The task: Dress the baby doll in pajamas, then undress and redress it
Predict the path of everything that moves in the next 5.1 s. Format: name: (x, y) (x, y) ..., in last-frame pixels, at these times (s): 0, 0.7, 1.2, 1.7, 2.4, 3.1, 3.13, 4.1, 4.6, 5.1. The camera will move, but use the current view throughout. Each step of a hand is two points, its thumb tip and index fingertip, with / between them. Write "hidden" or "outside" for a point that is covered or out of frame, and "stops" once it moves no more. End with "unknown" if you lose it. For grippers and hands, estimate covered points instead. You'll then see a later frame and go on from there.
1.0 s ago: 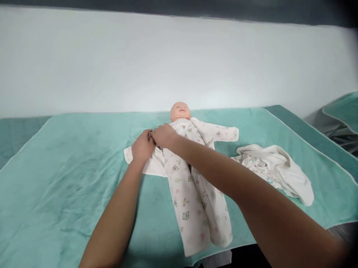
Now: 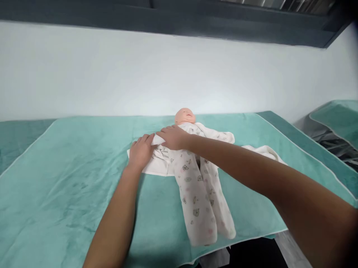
baby doll: (188, 140) (186, 140) (183, 144) (178, 142) (170, 145) (183, 144) stops
white pajama shirt with green animal print: (159, 163) (159, 163) (212, 146) (211, 148) (200, 146) (208, 143) stops
pajama pants with green animal print: (200, 190) (200, 190) (200, 190) (200, 190) (200, 190) (200, 190) (200, 190) (195, 192) (195, 195) (199, 196)
left hand: (155, 146)/(156, 136) (157, 145)/(163, 135) (205, 137)/(202, 126) (204, 137)/(205, 134) (192, 128)/(193, 125) (170, 137)/(170, 134) (165, 138)/(165, 135) (178, 155)/(174, 146) (176, 170)/(174, 149) (177, 169)/(170, 163)
right hand: (162, 144)/(159, 136) (212, 131)/(209, 132) (219, 127)/(216, 129) (220, 128)/(218, 130) (223, 128)/(222, 130) (211, 134)/(207, 131) (208, 137)/(205, 132) (200, 147)/(209, 147) (207, 160)/(202, 155) (204, 162)/(211, 160)

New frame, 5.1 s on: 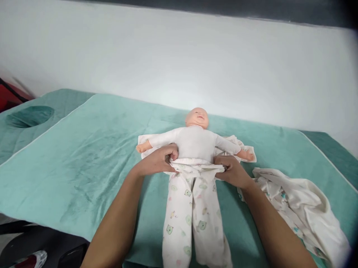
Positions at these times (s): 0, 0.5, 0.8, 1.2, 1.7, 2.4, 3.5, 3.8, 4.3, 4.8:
pajama pants with green animal print: (195, 208) (199, 200) (198, 206) (198, 204) (198, 201) (200, 222) outside hidden hidden hidden
left hand: (179, 171)/(173, 162) (181, 171)/(179, 154) (180, 179)/(178, 162) (178, 174)/(178, 166) (181, 187)/(178, 181) (185, 244)/(178, 214) unknown
right hand: (212, 173)/(221, 173) (219, 167)/(215, 160) (213, 176)/(214, 168) (213, 179)/(211, 166) (218, 188)/(219, 180) (216, 267)/(218, 218) unknown

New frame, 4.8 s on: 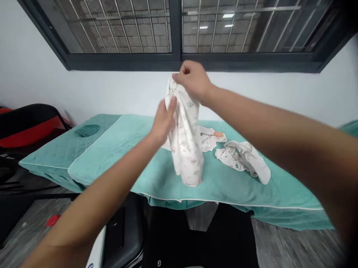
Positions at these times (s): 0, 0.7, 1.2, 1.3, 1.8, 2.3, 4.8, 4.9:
baby doll: (208, 132) (189, 137) (188, 134) (186, 131) (147, 127) stops
white pajama shirt with green animal print: (207, 140) (207, 140) (207, 140) (207, 140) (207, 140) (207, 140) hidden (108, 219)
pajama pants with green animal print: (185, 134) (166, 155) (166, 155) (166, 155) (166, 155) (166, 155) hidden hidden
left hand: (178, 96)/(178, 97) (180, 145)/(182, 148) (185, 140)/(189, 142) (181, 136)/(186, 137) (138, 132)/(146, 136) (136, 139)/(137, 131) unknown
right hand: (174, 75)/(183, 78) (192, 123)/(197, 124) (190, 121)/(192, 127) (189, 117)/(189, 124) (151, 115)/(154, 119) (183, 123)/(188, 129) (205, 144)/(202, 146) (205, 145)/(202, 147)

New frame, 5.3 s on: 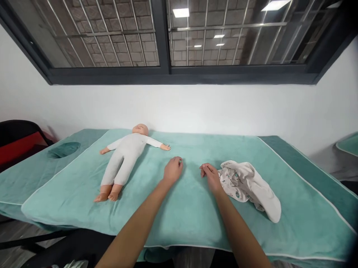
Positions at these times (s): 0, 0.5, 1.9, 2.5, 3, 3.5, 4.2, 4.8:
white pajama shirt with teal-print sleeves: (257, 186) (257, 186) (180, 164) (170, 176) (161, 188) (153, 183) (172, 167) (179, 176)
right hand: (203, 165)/(200, 170) (203, 170)/(202, 166) (172, 152)/(178, 154) (163, 157)/(167, 154) (187, 183)/(187, 170) (197, 167)/(197, 158) (200, 155)/(204, 156) (213, 151)/(212, 148)

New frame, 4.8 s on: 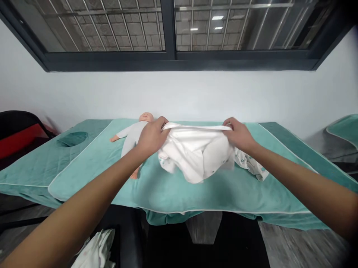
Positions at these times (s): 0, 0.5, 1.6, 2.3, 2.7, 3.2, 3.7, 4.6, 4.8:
white pajama pants with teal print: (250, 162) (250, 162) (250, 162) (250, 162) (265, 157) (260, 158) stops
left hand: (170, 127)/(170, 127) (174, 135)/(171, 139) (180, 164)/(185, 158) (172, 158)/(175, 157) (167, 153)/(168, 152) (158, 144)/(156, 142) (155, 139)/(152, 138) (169, 142)/(168, 137) (163, 143)/(161, 140)
right hand: (225, 129)/(223, 128) (213, 138)/(217, 141) (205, 164)/(205, 155) (217, 155)/(214, 151) (241, 150)/(245, 147) (226, 139)/(230, 144) (231, 135)/(232, 138) (219, 141)/(222, 136) (225, 141)/(228, 137)

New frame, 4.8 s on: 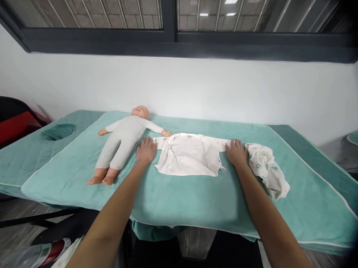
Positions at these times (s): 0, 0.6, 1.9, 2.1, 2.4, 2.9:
baby doll: (129, 131) (129, 131) (129, 131) (129, 131) (127, 133) (143, 127)
left hand: (156, 143)/(155, 139) (170, 175)/(177, 170) (109, 143)/(102, 143) (114, 138)/(120, 144) (114, 139)/(123, 145) (128, 138)/(138, 141)
right hand: (227, 145)/(231, 141) (212, 177)/(210, 166) (163, 119)/(160, 120) unknown

